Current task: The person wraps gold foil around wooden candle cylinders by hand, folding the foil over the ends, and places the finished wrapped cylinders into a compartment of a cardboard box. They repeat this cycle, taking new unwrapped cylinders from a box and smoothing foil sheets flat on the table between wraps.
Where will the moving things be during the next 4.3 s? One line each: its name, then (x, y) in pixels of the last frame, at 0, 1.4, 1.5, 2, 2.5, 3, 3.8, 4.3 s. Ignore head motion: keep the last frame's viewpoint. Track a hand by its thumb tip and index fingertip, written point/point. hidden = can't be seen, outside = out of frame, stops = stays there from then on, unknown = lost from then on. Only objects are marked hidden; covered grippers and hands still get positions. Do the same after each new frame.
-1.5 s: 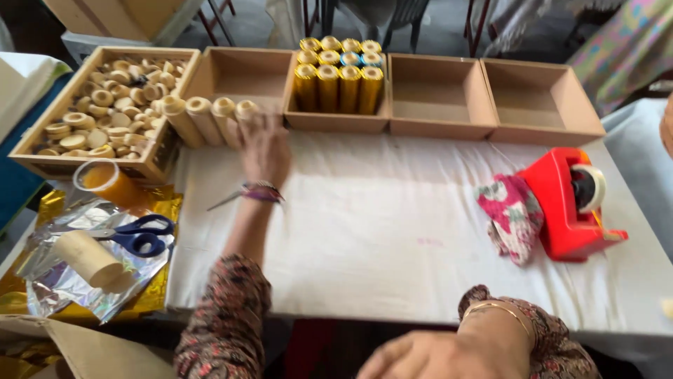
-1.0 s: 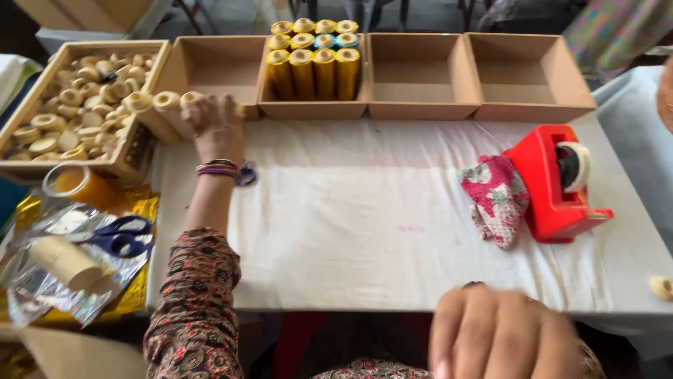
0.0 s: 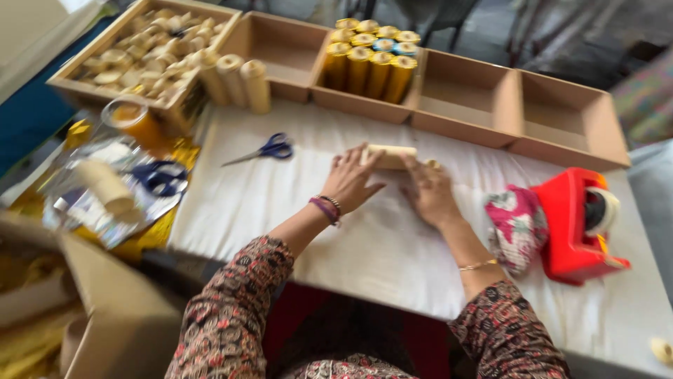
wooden cylinder: (391, 157) (422, 153) (421, 153) (414, 151) (392, 164) (399, 162) (401, 161) (393, 161)
gold and silver foil sheet: hidden outside outside outside (289, 210) (371, 227) (374, 186) (362, 198)
crumpled gold and silver foil sheet: hidden outside outside outside (292, 190) (349, 187) (321, 192) (256, 153)
left hand: (383, 184)/(379, 147) outside outside outside (295, 194)/(311, 161) (330, 207)/(305, 158) (305, 201)/(297, 181) (240, 170)/(203, 141)
right hand: (400, 190)/(402, 156) (432, 160)/(430, 154) (433, 161)/(430, 154) (430, 161)/(433, 151) (412, 180)/(407, 161) (390, 192)/(406, 154) (397, 182)/(414, 148) (395, 191)/(397, 153)

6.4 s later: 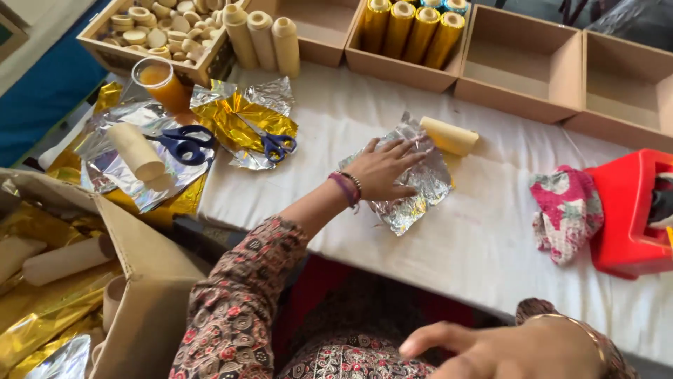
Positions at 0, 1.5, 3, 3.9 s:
wooden cylinder: (449, 136) (445, 140) (421, 148) (421, 147)
gold and silver foil sheet: (410, 177) (431, 163) (446, 127) (439, 128)
left hand: (411, 191)/(421, 151) (411, 191)/(410, 130) (399, 154)/(394, 147) (397, 142)/(405, 131)
right hand: outside (438, 164)/(451, 132) (426, 155)/(426, 140) (439, 172)/(445, 128)

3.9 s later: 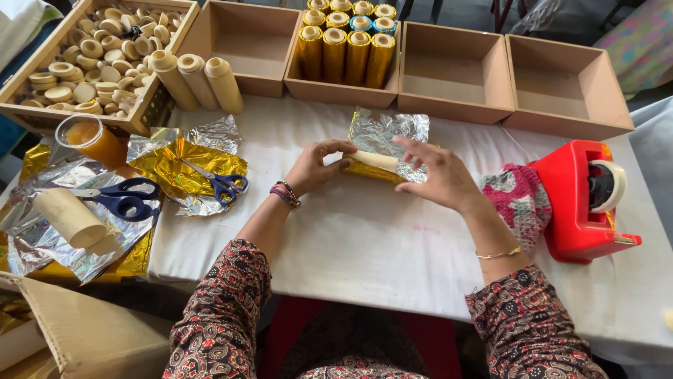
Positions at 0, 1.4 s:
right hand: (394, 186)/(391, 143) (370, 188)/(375, 149)

